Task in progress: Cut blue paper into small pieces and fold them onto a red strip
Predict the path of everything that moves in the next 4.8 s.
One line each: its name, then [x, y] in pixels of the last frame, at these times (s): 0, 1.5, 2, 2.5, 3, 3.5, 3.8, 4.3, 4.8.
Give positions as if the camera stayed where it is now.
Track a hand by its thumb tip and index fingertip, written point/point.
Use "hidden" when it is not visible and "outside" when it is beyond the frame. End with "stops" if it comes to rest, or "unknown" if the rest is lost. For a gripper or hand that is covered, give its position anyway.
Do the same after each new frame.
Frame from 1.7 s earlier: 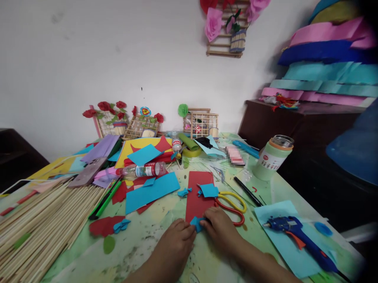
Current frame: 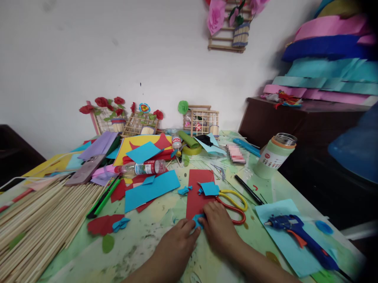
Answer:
left hand: [194, 240]/[201, 234] [197, 231]/[199, 231] [198, 228]/[197, 231] [200, 230]/[196, 234] [194, 229]/[196, 233] [196, 259]/[196, 234] [199, 258]/[196, 236] [197, 254]/[196, 236] [193, 252]/[198, 235]
right hand: [202, 218]/[203, 215] [196, 233]/[194, 225] [200, 224]/[198, 230] unknown

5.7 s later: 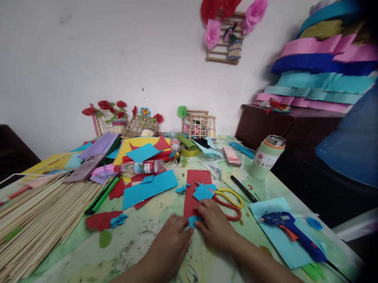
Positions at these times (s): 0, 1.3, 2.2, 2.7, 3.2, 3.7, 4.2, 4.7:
left hand: [188, 239]/[195, 237] [190, 236]/[191, 238] [187, 238]/[192, 238] [187, 238]/[192, 237] [187, 236]/[193, 238] [191, 249]/[196, 233] [188, 240]/[193, 236] [189, 230]/[191, 229]
right hand: [197, 222]/[195, 215] [196, 229]/[198, 233] [197, 238]/[197, 229] [195, 223]/[197, 225] [195, 222]/[197, 225] [196, 222]/[196, 222] [200, 217]/[196, 218] [192, 225]/[191, 227]

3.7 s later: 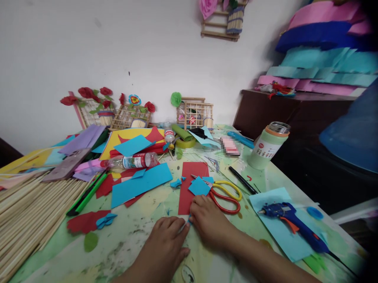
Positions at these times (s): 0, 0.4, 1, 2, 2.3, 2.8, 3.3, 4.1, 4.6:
small folded blue paper: [189, 222] [191, 219] [185, 222] [166, 198] [165, 201] [167, 208] [170, 212] stops
red and yellow scissors: [214, 189] [214, 189] [214, 189] [223, 174] [200, 210] [192, 221] [192, 223] [192, 225] [193, 227]
left hand: [186, 247]/[192, 229] [184, 238]/[189, 233] [184, 227]/[186, 226] [167, 202]/[165, 202] [167, 206]/[164, 205] [170, 214]/[170, 211] [172, 219]/[172, 217] [172, 217]/[173, 218] [172, 216]/[170, 217]
right hand: [192, 218]/[192, 218] [196, 213]/[193, 213] [188, 221]/[187, 224] [223, 180]/[230, 164] [194, 227]/[195, 198] [193, 244]/[190, 209] [193, 245]/[187, 212] [193, 246]/[187, 220] [193, 244]/[189, 224]

